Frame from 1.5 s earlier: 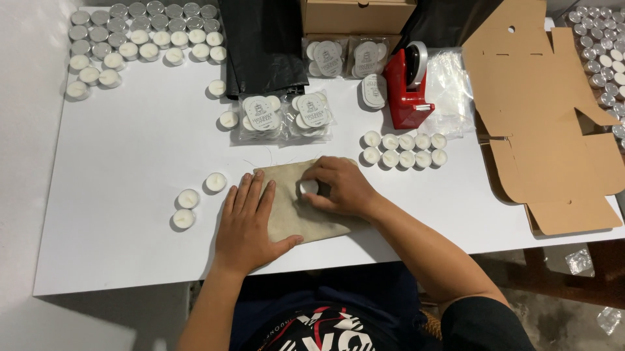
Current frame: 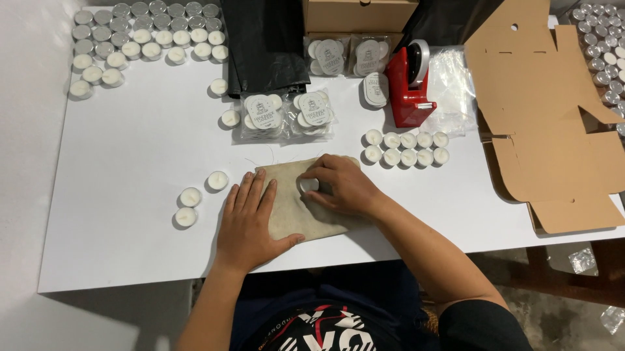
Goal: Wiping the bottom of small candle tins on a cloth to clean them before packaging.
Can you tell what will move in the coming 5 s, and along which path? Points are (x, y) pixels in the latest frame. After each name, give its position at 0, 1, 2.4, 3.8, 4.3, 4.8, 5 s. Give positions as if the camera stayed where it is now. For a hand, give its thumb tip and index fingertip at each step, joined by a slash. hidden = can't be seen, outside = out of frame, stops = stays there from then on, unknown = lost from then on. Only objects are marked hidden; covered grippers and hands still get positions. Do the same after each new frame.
white tealight candle in metal tin: (310, 184) (309, 182) (444, 171) stops
white tealight candle in metal tin: (217, 180) (217, 180) (217, 180) (302, 192) stops
left hand: (306, 238)/(275, 183) (306, 238)/(274, 183) (279, 212)/(260, 184) (302, 218)/(288, 167) (307, 219)/(287, 168) stops
right hand: (304, 194)/(304, 176) (303, 191)/(309, 171) (366, 202)/(372, 176) (310, 200)/(297, 186) (297, 210)/(293, 179) (298, 208)/(296, 181) (298, 202)/(301, 183)

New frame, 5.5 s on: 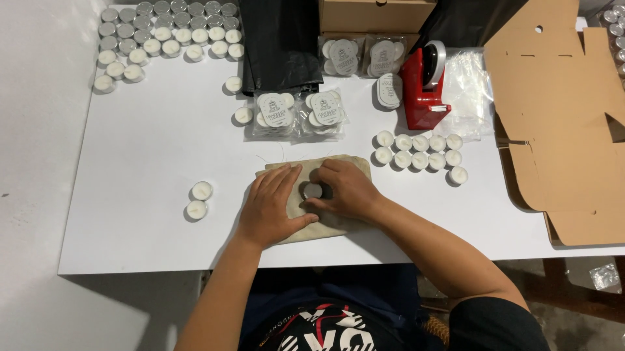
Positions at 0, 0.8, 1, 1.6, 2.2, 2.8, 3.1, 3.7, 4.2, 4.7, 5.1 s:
white tealight candle in metal tin: (312, 191) (311, 188) (313, 196) (314, 199) (314, 178) (314, 199) (312, 187) (314, 197) (314, 177) (313, 191) (312, 198)
right hand: (308, 200)/(311, 180) (305, 202)/(306, 177) (306, 207)/(311, 187) (306, 211)/(309, 193) (308, 188)/(308, 172) (307, 211)/(307, 194) (308, 197)/(306, 181) (307, 208)/(307, 191) (309, 185)/(308, 170) (304, 204)/(304, 188) (304, 209)/(305, 192)

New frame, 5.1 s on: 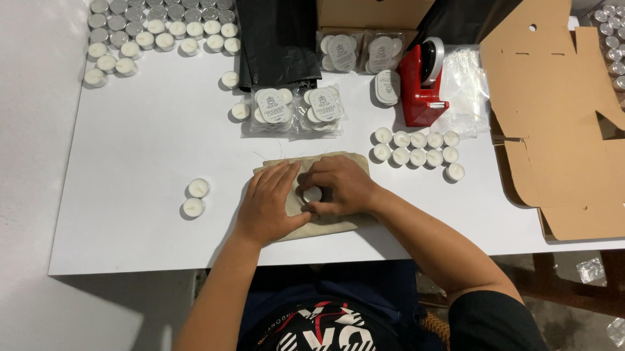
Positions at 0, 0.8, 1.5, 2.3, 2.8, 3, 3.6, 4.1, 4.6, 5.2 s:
white tealight candle in metal tin: (311, 194) (311, 193) (315, 171) (315, 172) (305, 196) (318, 166) (303, 201) (314, 175) (312, 179) (313, 189)
left hand: (315, 215)/(298, 165) (313, 214)/(298, 165) (319, 221)/(295, 161) (320, 221)/(296, 160) (317, 220)/(295, 160) (320, 221)/(295, 158) (313, 222)/(293, 154) (322, 225)/(292, 156) (302, 206)/(300, 160) (299, 167)/(300, 164)
right hand: (303, 205)/(304, 189) (302, 204)/(301, 189) (311, 179)/(311, 163) (311, 181)/(309, 164) (299, 205)/(293, 191) (315, 174)/(312, 157) (301, 208)/(292, 192) (312, 183)/(308, 168) (315, 187)/(306, 169) (309, 199)/(306, 179)

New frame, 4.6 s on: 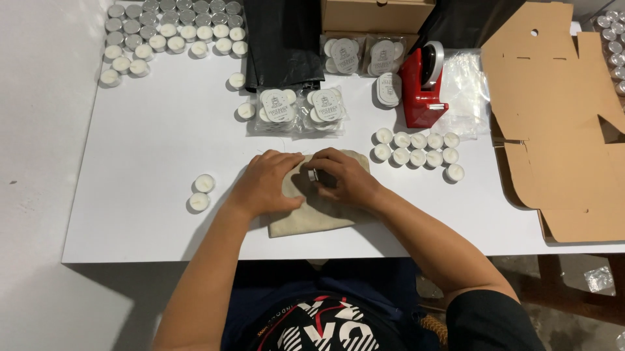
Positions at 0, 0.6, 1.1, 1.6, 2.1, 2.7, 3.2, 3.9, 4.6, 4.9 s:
white tealight candle in metal tin: (313, 175) (315, 186) (315, 193) (313, 194) (312, 187) (315, 198) (314, 184) (314, 209) (312, 182) (314, 180)
left hand: (303, 202)/(303, 158) (301, 164)/(303, 161) stops
right hand: (317, 184)/(308, 166) (311, 195)/(308, 176) (311, 205)/(309, 187) (310, 204)/(308, 187) (310, 197)/(308, 179) (309, 209)/(307, 194) (312, 194)/(309, 178) (312, 221)/(310, 205) (311, 193)/(310, 172) (313, 184)/(308, 167)

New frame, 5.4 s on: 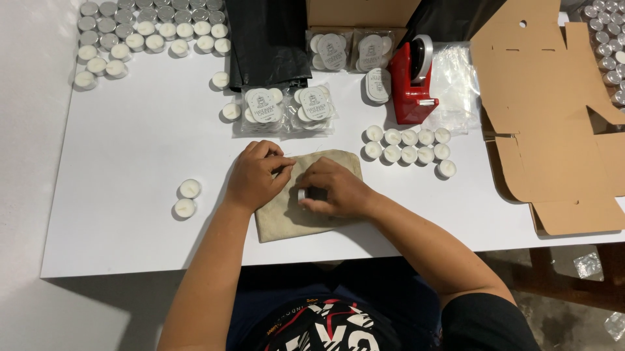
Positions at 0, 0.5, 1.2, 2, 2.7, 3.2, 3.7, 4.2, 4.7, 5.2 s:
white tealight candle in metal tin: (302, 196) (304, 204) (303, 192) (303, 184) (303, 181) (304, 181) (306, 180) (302, 189) (306, 187) (307, 187)
right hand: (298, 204)/(298, 189) (299, 218)/(298, 202) (301, 200)/(297, 182) (298, 194)/(297, 175) (301, 192)/(303, 173) (302, 186)/(300, 175) (306, 179)/(303, 171) (295, 196)/(294, 186) (299, 197)/(300, 177) (304, 197)/(308, 178)

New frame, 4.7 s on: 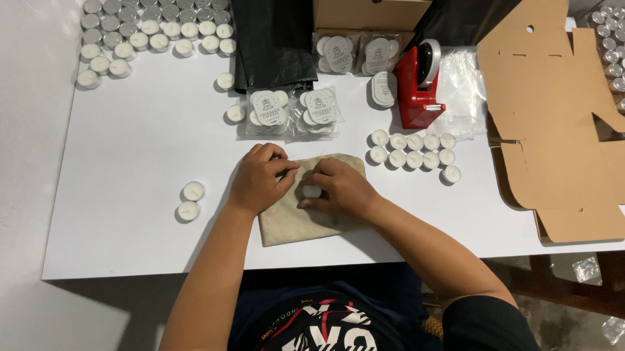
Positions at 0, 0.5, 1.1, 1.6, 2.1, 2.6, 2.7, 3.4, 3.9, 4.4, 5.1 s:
right hand: (304, 202)/(305, 182) (309, 201)/(313, 182) (302, 205)/(315, 185) (304, 208)/(311, 184) (301, 207)/(311, 184) (309, 206)/(311, 185) (303, 209)/(314, 185) (301, 218)/(304, 174) (300, 214)/(305, 179) (298, 206)/(316, 187) (305, 210)/(304, 190)

